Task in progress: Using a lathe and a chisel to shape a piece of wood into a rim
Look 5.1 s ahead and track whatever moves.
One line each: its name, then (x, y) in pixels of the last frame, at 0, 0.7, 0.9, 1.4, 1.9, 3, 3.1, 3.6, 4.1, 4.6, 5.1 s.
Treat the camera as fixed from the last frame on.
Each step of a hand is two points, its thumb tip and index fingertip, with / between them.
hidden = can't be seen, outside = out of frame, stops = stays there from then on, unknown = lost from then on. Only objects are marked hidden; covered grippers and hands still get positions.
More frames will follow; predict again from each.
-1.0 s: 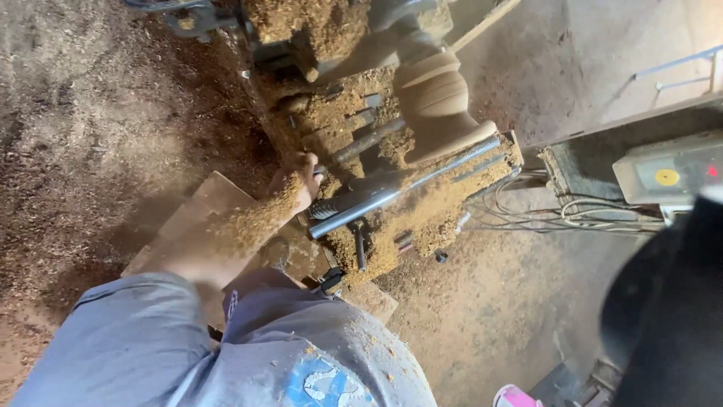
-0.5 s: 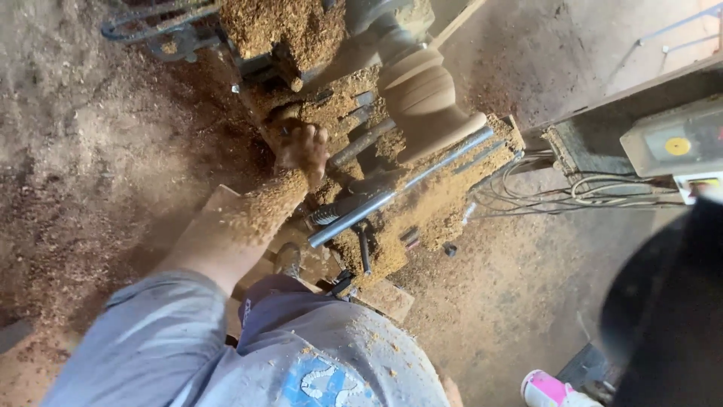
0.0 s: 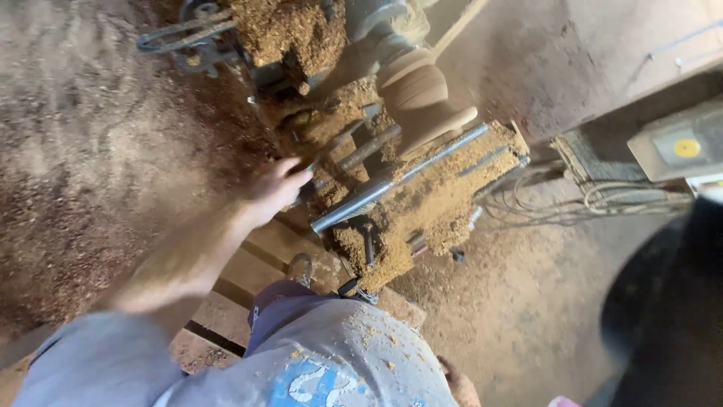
flat steel chisel: (330, 147) (448, 287) (445, 274) (444, 319) (418, 250) (413, 240) (409, 240) (398, 230) (405, 226) (412, 226) (416, 223)
left hand: (309, 173)/(305, 168) (422, 328)/(405, 300) (436, 320)/(416, 291) (414, 268)/(420, 266) (423, 246)/(452, 245) (436, 238)/(426, 235) (433, 238)/(425, 234) (404, 230)/(428, 218) (414, 225)/(431, 213) (416, 225)/(436, 209) (425, 216)/(439, 202)
right hand: (436, 376)/(441, 358) (473, 323)/(440, 310) (464, 297)/(439, 292) (492, 306)/(450, 284) (415, 281)/(411, 275) (398, 276)/(421, 250) (388, 277)/(399, 272) (382, 253)/(384, 254) (391, 245)/(392, 240) (398, 247)/(405, 252) (400, 245)/(404, 233)

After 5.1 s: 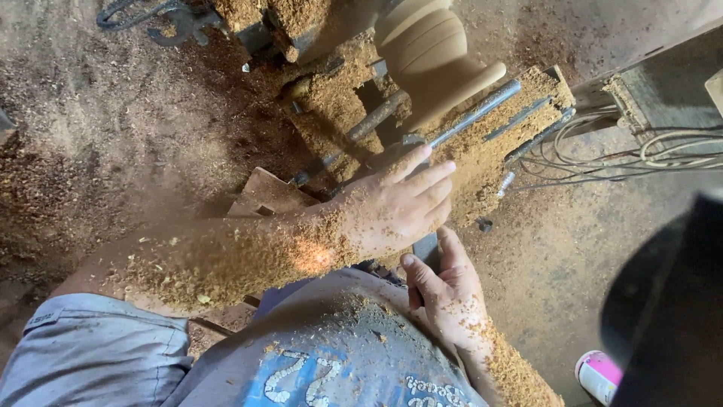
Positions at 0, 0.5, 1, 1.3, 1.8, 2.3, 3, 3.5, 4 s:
flat steel chisel: (423, 226) (425, 224) (429, 223) (430, 223) (432, 222) (436, 221) (431, 221) (412, 226) (456, 213)
left hand: (433, 217)/(451, 200) (435, 214)/(452, 194) (442, 209)/(453, 192) (439, 208)/(456, 192) (440, 212)/(456, 191) (445, 207)/(457, 190) (438, 208)/(454, 192) (418, 217)/(434, 203) (448, 218)/(481, 194)
right hand: (402, 255)/(407, 239) (407, 256)/(410, 242) (410, 254)/(414, 236) (411, 254)/(413, 232) (414, 252)/(416, 231) (418, 251)/(419, 235) (413, 254)/(424, 240) (389, 255)/(398, 236) (449, 240)/(464, 214)

